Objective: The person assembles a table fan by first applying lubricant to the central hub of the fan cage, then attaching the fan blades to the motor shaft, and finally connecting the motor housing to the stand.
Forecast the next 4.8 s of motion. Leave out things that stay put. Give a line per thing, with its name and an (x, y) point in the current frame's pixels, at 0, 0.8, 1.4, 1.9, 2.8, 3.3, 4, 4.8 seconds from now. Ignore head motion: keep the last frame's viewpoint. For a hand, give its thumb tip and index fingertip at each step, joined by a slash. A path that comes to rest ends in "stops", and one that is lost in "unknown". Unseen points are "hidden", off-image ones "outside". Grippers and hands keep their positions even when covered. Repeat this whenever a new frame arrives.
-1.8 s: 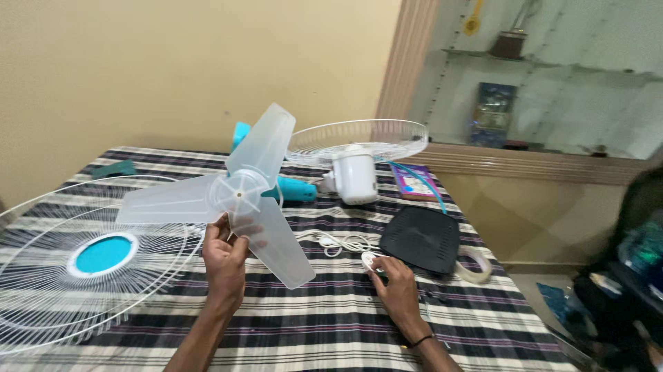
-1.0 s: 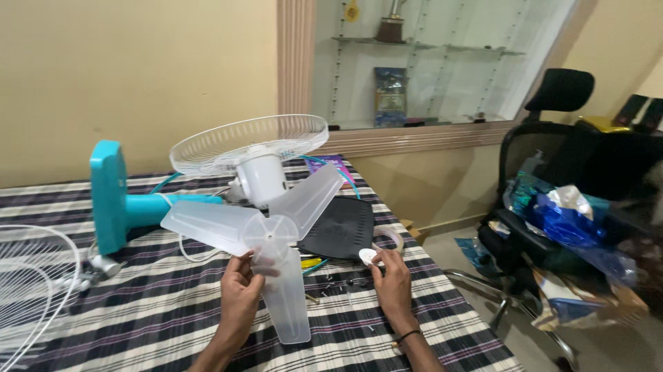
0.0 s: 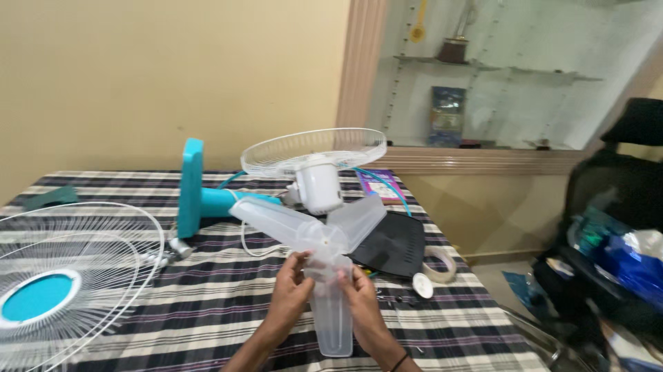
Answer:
translucent three-blade fan propeller: (326, 243) (387, 241) (352, 239) (351, 251) (350, 247) (361, 245) stops
left hand: (312, 280)/(314, 252) (290, 275)/(294, 264) (296, 272)/(293, 252) (293, 273)/(291, 256) (289, 270)/(287, 252) (246, 253)/(241, 238) (235, 247)/(219, 231) (204, 224)/(187, 226)
right hand: (340, 271)/(331, 269) (386, 257)/(385, 252) (370, 258)/(362, 257) (365, 263)/(365, 252) (346, 259)/(353, 238) (313, 246)/(318, 227) (318, 206)/(347, 187) (316, 204)/(341, 195)

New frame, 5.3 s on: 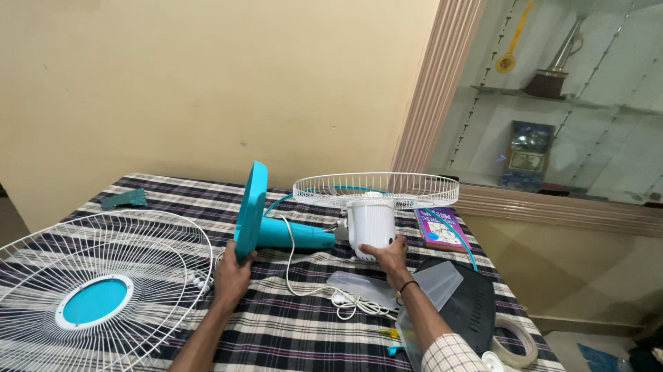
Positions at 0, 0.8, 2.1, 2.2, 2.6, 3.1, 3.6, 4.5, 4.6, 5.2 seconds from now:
translucent three-blade fan propeller: (414, 300) (414, 300) (415, 304) (415, 304) (437, 306) (482, 298) stops
white motor housing with rear cage: (371, 222) (370, 230) (374, 235) (374, 235) (374, 235) (374, 235) (374, 235) (375, 234) (377, 235) (383, 240)
teal fan stand: (264, 227) (267, 236) (267, 247) (267, 247) (267, 247) (267, 247) (267, 247) (266, 243) (268, 244) (269, 250)
left hand: (253, 251)/(242, 248) (254, 267)/(244, 256) (263, 284)/(241, 269) (271, 287)/(252, 269) (285, 295)/(278, 275) (331, 306)/(331, 284) (405, 319)/(409, 284) (301, 264)/(302, 231) (300, 264)/(305, 232) (299, 264)/(313, 239)
right hand: (359, 247)/(393, 235) (364, 259)/(394, 237) (404, 335)/(433, 304) (413, 329)/(433, 300) (459, 321)/(460, 307) (505, 304)/(501, 295) (493, 314)/(502, 295) (365, 256)/(410, 234) (367, 256)/(411, 236) (373, 268)/(405, 242)

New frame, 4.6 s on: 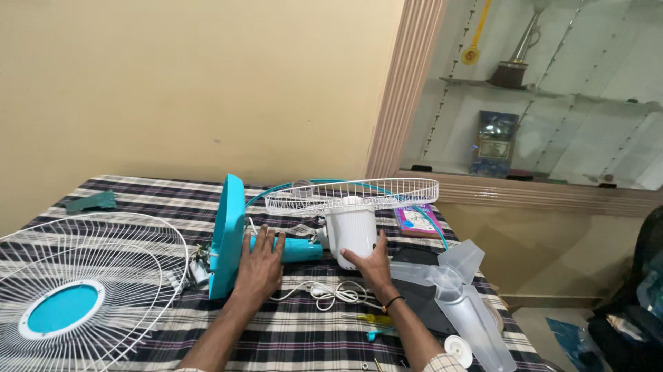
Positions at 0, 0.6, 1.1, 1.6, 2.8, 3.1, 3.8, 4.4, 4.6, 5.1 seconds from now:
white motor housing with rear cage: (351, 231) (356, 236) (365, 253) (364, 261) (375, 251) (378, 248) (380, 251) (375, 253) (371, 253) (370, 264)
teal fan stand: (243, 246) (245, 252) (226, 265) (231, 269) (225, 266) stops
left hand: (277, 264)/(281, 231) (276, 263)/(289, 238) (269, 276)/(283, 254) (292, 295)/(305, 258) (322, 275)/(328, 278) (317, 266)/(330, 266) (318, 263)/(331, 269) (315, 264)/(329, 271) (311, 268)/(325, 269) (313, 265)/(325, 265)
right hand: (342, 252)/(384, 230) (348, 263)/(378, 236) (359, 280)/(391, 253) (353, 290)/(397, 261) (372, 278)/(391, 258) (378, 276)/(393, 255) (392, 277)/(388, 261) (378, 284)/(388, 262) (371, 284)/(388, 256) (367, 293)/(389, 254)

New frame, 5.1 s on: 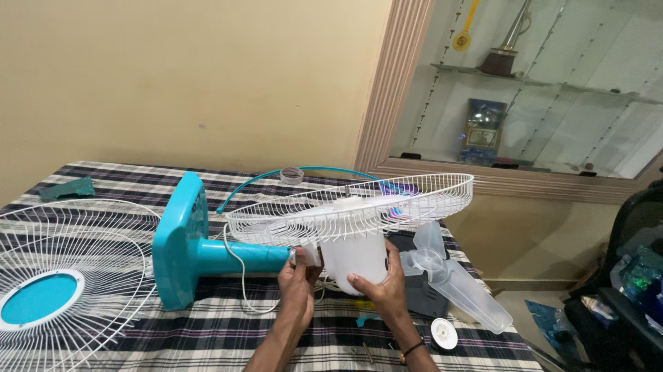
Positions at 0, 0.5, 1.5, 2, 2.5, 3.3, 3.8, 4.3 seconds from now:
left hand: (297, 249)/(310, 249) (296, 252)/(306, 252) (313, 245)/(314, 253) (309, 243)/(311, 257) (297, 237)/(311, 255) (283, 272)/(275, 242) (282, 277)/(290, 246) (286, 276)/(295, 239)
right hand: (350, 277)/(374, 239) (345, 283)/(369, 246) (373, 279)/(372, 253) (366, 280)/(370, 249) (355, 277)/(372, 242) (365, 269)/(389, 241) (361, 275)/(385, 240) (367, 275)/(390, 243)

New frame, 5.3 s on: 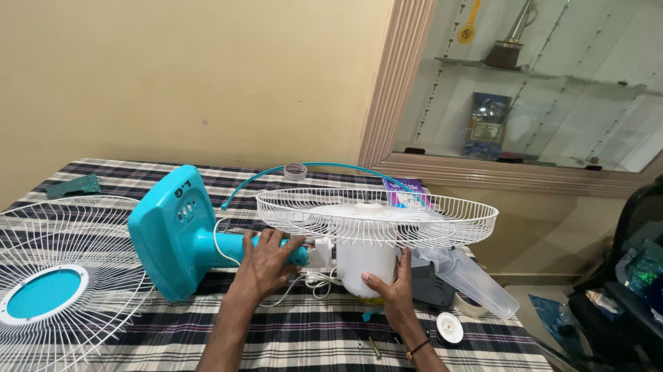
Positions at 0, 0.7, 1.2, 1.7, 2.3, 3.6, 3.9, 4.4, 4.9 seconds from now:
teal fan stand: (196, 245) (206, 240) (207, 241) (211, 241) (202, 262) (197, 276) (198, 277) (200, 276) (196, 289)
left hand: (296, 270)/(304, 232) (295, 278)/(302, 246) (299, 283)/(307, 246) (299, 285)/(312, 245) (306, 288)/(308, 244) (283, 290)/(298, 248) (283, 296)/(298, 252) (287, 295)/(302, 251) (281, 284)/(302, 251)
right hand: (366, 277)/(407, 244) (362, 278)/(388, 243) (332, 280)/(356, 246) (330, 274)/(320, 244) (326, 281)/(325, 247) (327, 280)/(323, 249) (331, 286)/(323, 252) (330, 287)/(320, 262) (327, 284)/(327, 260)

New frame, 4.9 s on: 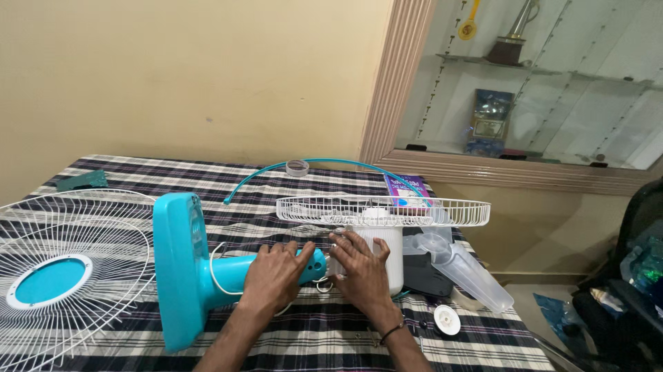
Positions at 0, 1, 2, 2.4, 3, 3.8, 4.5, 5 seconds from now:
teal fan stand: (203, 278) (208, 271) (212, 260) (207, 274) (213, 274) (210, 284) (224, 275) (224, 268)
left hand: (286, 276)/(307, 244) (292, 281)/(309, 241) (293, 287)/(310, 241) (304, 283)/(313, 242) (301, 276)/(316, 241) (310, 278)/(311, 254) (324, 279)/(320, 249) (325, 292)/(322, 239)
right hand: (331, 277)/(331, 253) (341, 275)/(334, 276) (339, 264)/(331, 263) (336, 266)/(326, 270) (337, 268)/(333, 266) (336, 268)/(327, 267) (344, 268)/(337, 264) (342, 268)/(334, 263)

